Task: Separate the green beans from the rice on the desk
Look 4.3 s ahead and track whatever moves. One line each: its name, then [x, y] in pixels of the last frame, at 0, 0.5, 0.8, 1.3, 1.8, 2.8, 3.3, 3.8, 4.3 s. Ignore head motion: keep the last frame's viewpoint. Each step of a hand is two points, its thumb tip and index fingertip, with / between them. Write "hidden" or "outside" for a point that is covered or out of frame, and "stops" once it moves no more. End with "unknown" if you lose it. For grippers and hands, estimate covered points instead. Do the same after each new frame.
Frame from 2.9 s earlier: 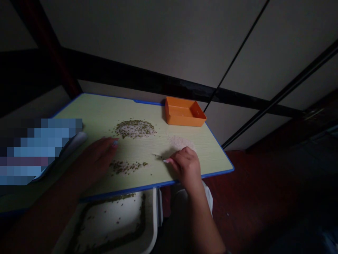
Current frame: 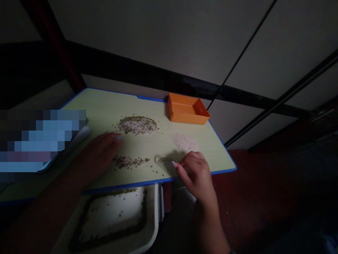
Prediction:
clear plastic protractor: [165, 164] [171, 172] [162, 174] [159, 174] [162, 170] [164, 166] [158, 167] [158, 167] [156, 165]
right hand: [176, 164]/[180, 172] [180, 173]/[186, 184] [174, 175]/[179, 187] [171, 174]/[177, 184] [173, 171]/[178, 181] [174, 165]/[178, 176] [170, 166]/[175, 176] [169, 167]/[174, 177] [165, 164]/[169, 174]

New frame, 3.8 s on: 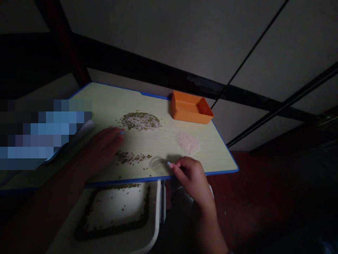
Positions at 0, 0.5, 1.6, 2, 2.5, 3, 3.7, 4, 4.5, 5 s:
clear plastic protractor: [160, 164] [158, 162] [159, 164] [158, 161] [160, 160] [164, 159] [160, 160] [162, 160] [163, 159] [165, 158]
right hand: [171, 165]/[175, 175] [167, 161]/[170, 171] [169, 162]/[174, 173] [167, 159]/[171, 170] [169, 159]/[172, 170] [173, 157]/[176, 169] [169, 159]/[171, 170] [171, 157]/[173, 169] [171, 156]/[174, 168] [174, 155]/[176, 167]

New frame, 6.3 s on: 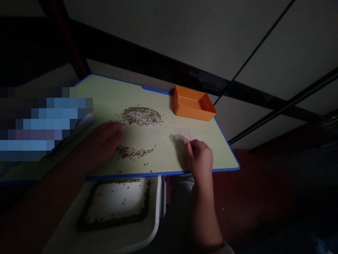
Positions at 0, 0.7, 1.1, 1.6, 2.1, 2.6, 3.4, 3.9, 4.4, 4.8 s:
clear plastic protractor: [178, 144] [158, 146] [158, 154] [162, 157] [159, 156] [160, 157] [161, 152] [165, 153] [156, 155] [148, 162]
right hand: [186, 142]/[187, 151] [164, 151]/[162, 152] [168, 157]/[164, 158] [172, 160]/[167, 161] [169, 159]/[164, 161] [169, 160]/[166, 163] [174, 154]/[171, 159] [176, 151]/[174, 154] [166, 151]/[168, 157] [160, 155]/[163, 162]

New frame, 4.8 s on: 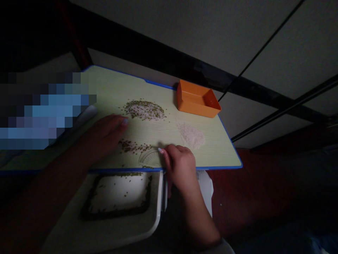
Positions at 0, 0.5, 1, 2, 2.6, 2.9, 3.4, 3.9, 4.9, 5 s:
clear plastic protractor: [150, 157] [155, 155] [155, 158] [154, 158] [153, 158] [153, 158] [153, 158] [154, 154] [143, 157] [144, 159]
right hand: [162, 150]/[165, 157] [167, 151]/[168, 157] [167, 153]/[167, 158] [166, 153]/[166, 159] [165, 153]/[166, 159] [165, 154]/[166, 159] [166, 153]/[166, 159] [167, 152]/[167, 158] [156, 159]/[158, 164] [155, 159]/[158, 165]

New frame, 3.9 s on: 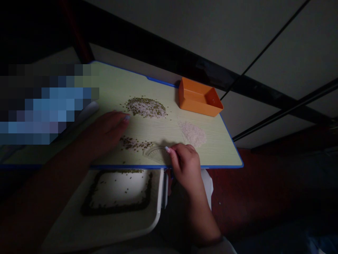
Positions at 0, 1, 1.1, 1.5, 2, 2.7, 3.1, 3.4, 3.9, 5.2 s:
clear plastic protractor: [155, 152] [145, 154] [145, 156] [142, 161] [143, 158] [133, 164] [142, 162] [144, 163] [153, 153] [148, 143]
right hand: [168, 150]/[168, 156] [157, 156]/[159, 162] [156, 157]/[159, 162] [152, 165]/[156, 168] [152, 166]/[155, 167] [139, 169]/[142, 168] [155, 163]/[155, 163] [155, 168]/[158, 168] [163, 158]/[164, 158] [154, 149]/[158, 151]

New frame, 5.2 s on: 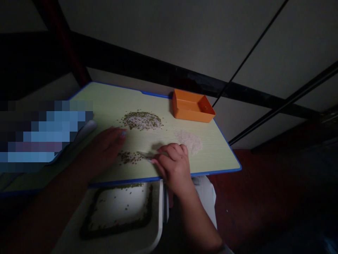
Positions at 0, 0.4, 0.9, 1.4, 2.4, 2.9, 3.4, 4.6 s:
clear plastic protractor: [146, 156] [151, 159] [168, 157] [164, 159] [161, 161] [161, 165] [155, 168] [163, 163]
right hand: [152, 161]/[156, 163] [163, 162]/[163, 163] [181, 155]/[179, 164] [175, 156]/[174, 165] [173, 160]/[173, 169] [172, 165]/[174, 175] [167, 168]/[169, 177] [174, 162]/[177, 172]

